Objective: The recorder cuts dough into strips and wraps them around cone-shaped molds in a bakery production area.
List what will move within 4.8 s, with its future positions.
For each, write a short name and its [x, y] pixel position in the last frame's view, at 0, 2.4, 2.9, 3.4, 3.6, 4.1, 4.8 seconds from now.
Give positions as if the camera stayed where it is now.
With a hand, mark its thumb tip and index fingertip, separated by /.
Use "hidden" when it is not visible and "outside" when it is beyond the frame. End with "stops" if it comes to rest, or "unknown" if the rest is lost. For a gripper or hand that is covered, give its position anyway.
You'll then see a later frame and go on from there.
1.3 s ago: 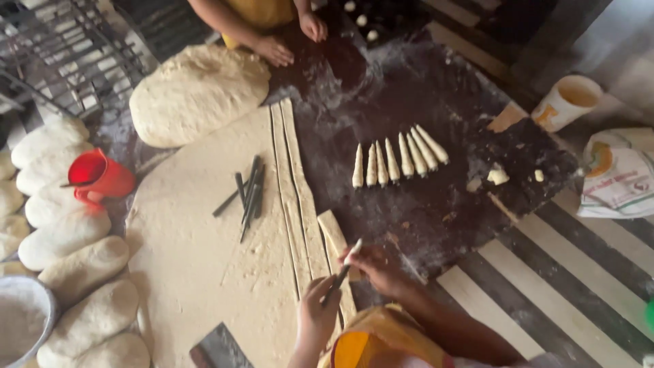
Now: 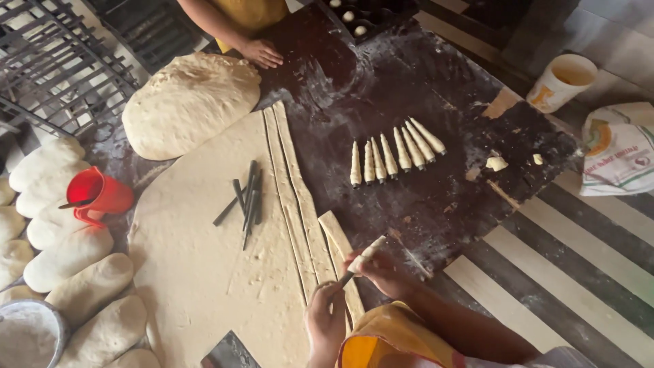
cone mold wrapped in dough: [360, 262] hidden [372, 257] [315, 259] [361, 240] [371, 246] [349, 246]
loose dough strip: [335, 237] hidden [349, 251] [293, 261] [337, 241] [354, 238] [332, 252]

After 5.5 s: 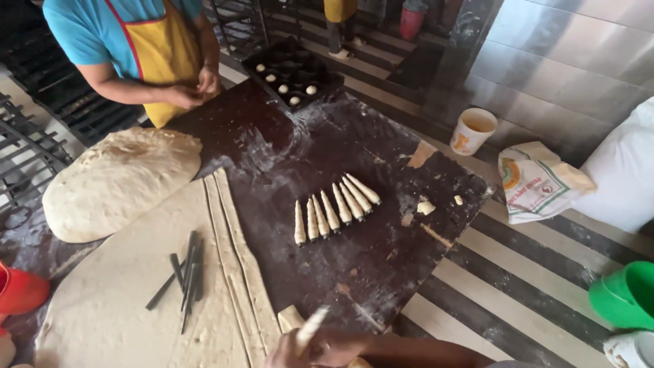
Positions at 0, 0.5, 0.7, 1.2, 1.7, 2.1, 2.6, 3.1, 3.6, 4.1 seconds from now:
cone mold wrapped in dough: [310, 330] [353, 244] [392, 224] [408, 196] [410, 165] [386, 155] [362, 172] stops
dark metal cone mold: [188, 304] [188, 304] [188, 304] [188, 304] [188, 304] [188, 304] [188, 304] [188, 304] [191, 285] [235, 365]
loose dough strip: [290, 320] [315, 323] [315, 323] [315, 323] [315, 323] [315, 323] [315, 323] [320, 321] [310, 324] [301, 311]
left hand: [303, 336]/[296, 323] [353, 269]/[334, 266] [384, 254]/[365, 250] [412, 232]/[388, 224] [382, 233]/[365, 229] [375, 274]/[363, 269] [357, 304]/[344, 298] [240, 320]/[232, 315] [194, 309]/[187, 294] outside/[201, 363]
right hand: [301, 351]/[300, 352] [356, 288]/[344, 284] [374, 274]/[369, 271] [409, 253]/[400, 250] [410, 199]/[402, 201] [387, 184]/[391, 183] [389, 181]/[389, 175] [337, 326]/[329, 308] [331, 319]/[329, 313] [318, 287]/[312, 294]

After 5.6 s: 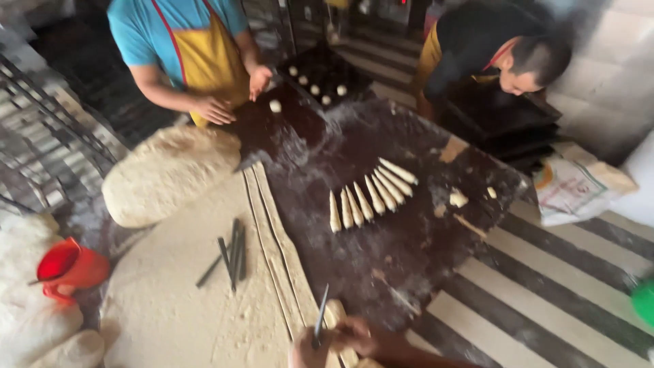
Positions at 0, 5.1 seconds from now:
right hand: [333, 340]/[329, 340] [430, 223]/[400, 217]

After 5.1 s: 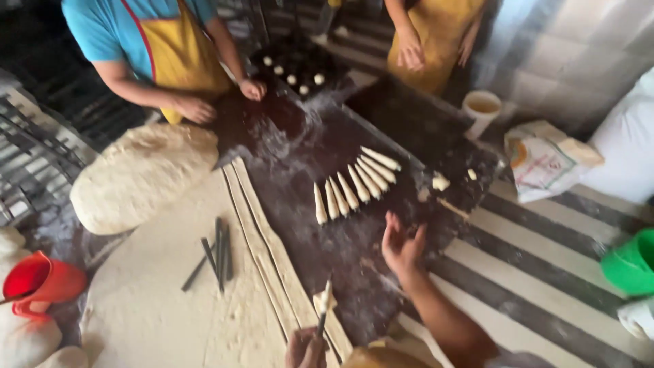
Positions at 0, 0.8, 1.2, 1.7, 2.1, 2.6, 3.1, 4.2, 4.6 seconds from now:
dark metal cone mold: hidden [336, 326] [329, 323] [337, 326] [330, 327] [338, 306] [346, 320] stops
loose dough strip: hidden [343, 334] [340, 339] [347, 351] [328, 335] [336, 313] [347, 347] [348, 356] [349, 358]
right hand: [420, 230]/[391, 227] [336, 321]/[325, 326] [334, 324]/[325, 327] [335, 330]/[328, 334] [370, 316]/[364, 298] [393, 233]/[394, 191] [343, 337]/[330, 328] [338, 338]/[331, 332] [338, 337]/[330, 336]

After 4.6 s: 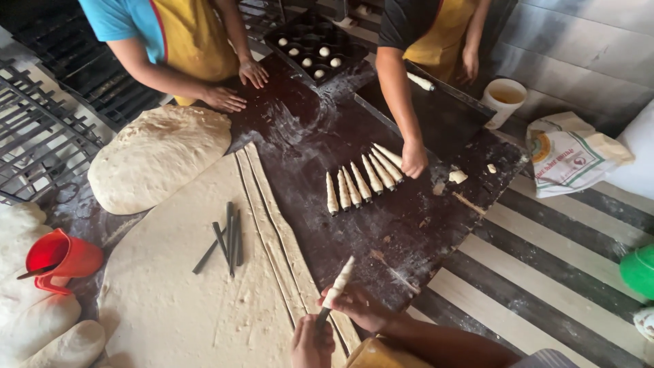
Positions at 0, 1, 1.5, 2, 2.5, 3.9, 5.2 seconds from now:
dark metal cone mold: [337, 286] [330, 281] [308, 278] [308, 268] [322, 260] [369, 192] [288, 76]
loose dough strip: [340, 321] [343, 326] [343, 329] [348, 331] [351, 328] [364, 301] [360, 313]
left hand: [311, 319]/[319, 315] [316, 316]/[315, 314] [320, 315]/[320, 315] [323, 319]/[325, 319] [328, 318]/[328, 316] [341, 267]/[331, 265] [231, 229]/[226, 228]
right hand: [330, 303]/[322, 301] [332, 311]/[320, 307] [334, 311]/[325, 304] [334, 308]/[326, 302] [340, 311]/[332, 312] [352, 281]/[340, 272] [357, 287]/[357, 281]

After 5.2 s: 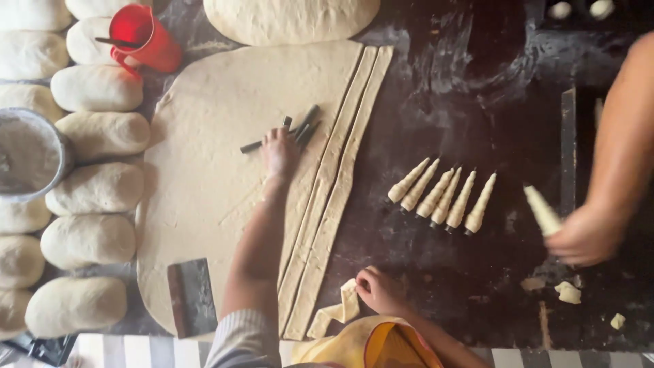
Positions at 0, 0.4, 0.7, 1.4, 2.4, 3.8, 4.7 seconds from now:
dark metal cone mold: [262, 142] [270, 130] [265, 143] [305, 278] [304, 279] [327, 289] [294, 291]
loose dough strip: [339, 309] [342, 284] [342, 279] [300, 308] [301, 310] [330, 313] [293, 327]
left hand: [293, 136]/[290, 131] [275, 139]/[277, 133] [261, 161]/[263, 155] [302, 290]/[301, 287] [302, 290]/[306, 279] [306, 288]/[317, 286] [280, 296]/[287, 290]
right hand: [356, 286]/[361, 281] [373, 260]/[363, 256] [360, 261]/[363, 247] [302, 291]/[309, 269] [305, 300]/[300, 291] [341, 285]/[343, 265] [309, 295]/[301, 287]

